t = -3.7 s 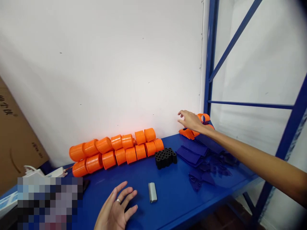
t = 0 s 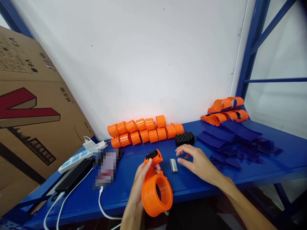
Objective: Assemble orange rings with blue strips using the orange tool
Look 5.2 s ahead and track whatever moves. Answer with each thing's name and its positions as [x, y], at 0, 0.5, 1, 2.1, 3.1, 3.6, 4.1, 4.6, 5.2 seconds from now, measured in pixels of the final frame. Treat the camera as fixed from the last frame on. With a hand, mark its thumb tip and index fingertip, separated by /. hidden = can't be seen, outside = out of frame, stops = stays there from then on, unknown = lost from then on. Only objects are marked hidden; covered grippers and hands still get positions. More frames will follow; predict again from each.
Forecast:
orange ring-shaped dispenser body: [156, 187] [156, 190] [161, 196] [165, 197] [167, 198] [165, 192] [166, 186] [165, 191] [160, 202]
black roller: [152, 155] [151, 157] [158, 163] [157, 163] [159, 163] [157, 160] [156, 159] [156, 159] [157, 162]
thin metal blade: hidden [173, 164] [175, 151] [168, 154] [162, 157] [157, 156] [156, 155] [155, 155] [156, 158]
small blue plastic piece: hidden hidden hidden hidden hidden hidden hidden [196, 171] [189, 164]
left hand: [153, 159]/[159, 161] [154, 160]/[159, 161] [161, 165]/[164, 168] [162, 167]/[164, 162] [163, 165]/[165, 172] [163, 164]/[164, 174] [162, 161]/[164, 167] [161, 162]/[164, 167] [161, 164]/[164, 168]
right hand: [179, 160]/[176, 158] [176, 168]/[178, 165] [181, 148]/[180, 153] [175, 154]/[174, 160] [172, 161]/[166, 158] [173, 163]/[161, 156] [216, 158]/[211, 157] [200, 192]/[194, 172] [186, 166]/[188, 162]

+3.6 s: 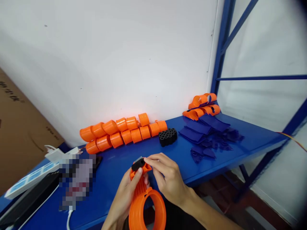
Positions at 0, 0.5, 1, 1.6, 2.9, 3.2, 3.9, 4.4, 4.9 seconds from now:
orange ring-shaped dispenser body: [145, 201] [145, 192] [145, 199] [142, 211] [139, 218] stops
black roller: [138, 165] [138, 164] [137, 163] [139, 166] [137, 170] [138, 171] [139, 169] [142, 171] [141, 172]
thin metal blade: [138, 160] [137, 159] [136, 159] [138, 162] hidden [140, 165] [140, 164] [143, 165] [142, 167]
small blue plastic piece: hidden hidden [179, 168] [171, 164] [144, 175] [146, 173] [150, 168] [151, 173] [148, 176]
left hand: [144, 167]/[146, 178] [143, 165]/[147, 170] [143, 166]/[147, 170] [143, 169]/[147, 172] [143, 174]/[147, 173] [144, 174]/[147, 175] [144, 172]/[148, 174] [146, 174]/[148, 178] [145, 175]/[149, 177]
right hand: [155, 166]/[141, 160] [196, 153]/[191, 152] [184, 189]/[177, 170] [168, 167]/[171, 161] [146, 171]/[140, 170] [147, 171]/[143, 163] [152, 165]/[153, 165] [152, 167]/[153, 170] [150, 171]/[147, 169]

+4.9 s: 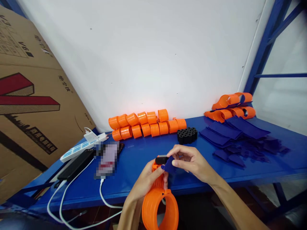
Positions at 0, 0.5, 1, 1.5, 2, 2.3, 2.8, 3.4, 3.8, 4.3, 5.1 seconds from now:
orange ring-shaped dispenser body: [159, 200] [162, 204] [159, 208] [161, 201] [152, 175] [156, 173] [157, 174] [159, 184] [160, 189] [162, 191] [165, 191]
black roller: [161, 161] [162, 162] [165, 169] [155, 158] hidden hidden hidden hidden hidden hidden hidden
thin metal blade: [162, 157] [165, 158] [168, 164] [157, 153] hidden hidden hidden hidden hidden hidden hidden
small blue plastic piece: [169, 165] [170, 167] [172, 177] [163, 161] [148, 149] [149, 146] [148, 147] [148, 151] [149, 153] [148, 155] [150, 155]
long blue plastic strip: hidden hidden hidden hidden hidden [214, 135] [209, 132] [205, 138] [176, 175] [174, 170] [170, 166]
left hand: [166, 165]/[167, 167] [167, 168]/[171, 167] [170, 176]/[176, 179] [161, 162]/[164, 165] [157, 154]/[158, 154] [159, 157]/[156, 151] [154, 151]/[160, 152] [151, 153]/[159, 154] [154, 155]/[160, 152] [152, 156]/[156, 155] [155, 155]/[158, 151]
right hand: [171, 161]/[168, 159] [167, 170]/[162, 158] [168, 184]/[160, 164] [180, 166]/[176, 159] [229, 130]/[226, 132] [225, 131]/[224, 134] [220, 135]/[216, 136] [212, 149]/[217, 155] [186, 168]/[187, 173] [184, 167]/[188, 175] [167, 171]/[166, 153]

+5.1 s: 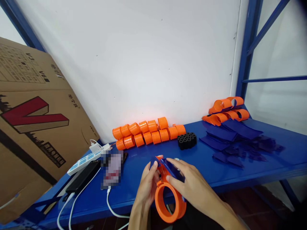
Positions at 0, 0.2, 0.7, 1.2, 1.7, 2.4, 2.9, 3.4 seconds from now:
orange ring-shaped dispenser body: [169, 195] [169, 190] [170, 192] [170, 196] [169, 197] [157, 189] [165, 171] [190, 147]
black roller: hidden hidden hidden hidden hidden hidden [150, 153] [174, 129]
long blue plastic strip: [173, 170] [181, 166] [175, 169] [166, 165] [163, 165] [162, 171] [158, 156] [180, 133]
left hand: [158, 161]/[161, 157] [156, 159]/[161, 157] [158, 160]/[161, 158] [162, 161]/[161, 155] [160, 162]/[161, 156] [151, 156]/[157, 153] [161, 158]/[157, 153] [161, 157]/[163, 152]
right hand: [170, 176]/[168, 159] [177, 169]/[172, 157] [172, 173]/[167, 162] [173, 171]/[164, 161] [173, 172]/[161, 166] [163, 213]/[165, 204] [170, 195]/[169, 174] [202, 155]/[211, 154]

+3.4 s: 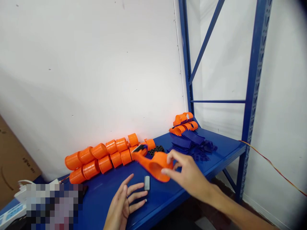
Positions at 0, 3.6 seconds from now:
orange ring-shaped dispenser body: [154, 164] [172, 132]
left hand: [127, 182]/[132, 174] [132, 184]/[137, 179]
right hand: [163, 169]/[170, 167] [188, 135]/[190, 136]

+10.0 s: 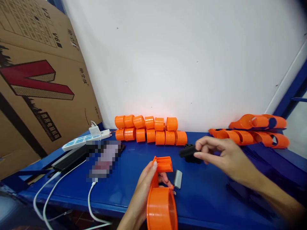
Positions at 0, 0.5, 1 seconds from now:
orange ring-shaped dispenser body: [161, 199] [169, 203] [166, 203]
black roller: [189, 151] [165, 162] [158, 160]
left hand: [158, 161]/[164, 169] [164, 166]/[167, 167] [158, 163]/[166, 165]
right hand: [195, 154]/[200, 155] [172, 163]/[174, 165] [180, 157]/[176, 159]

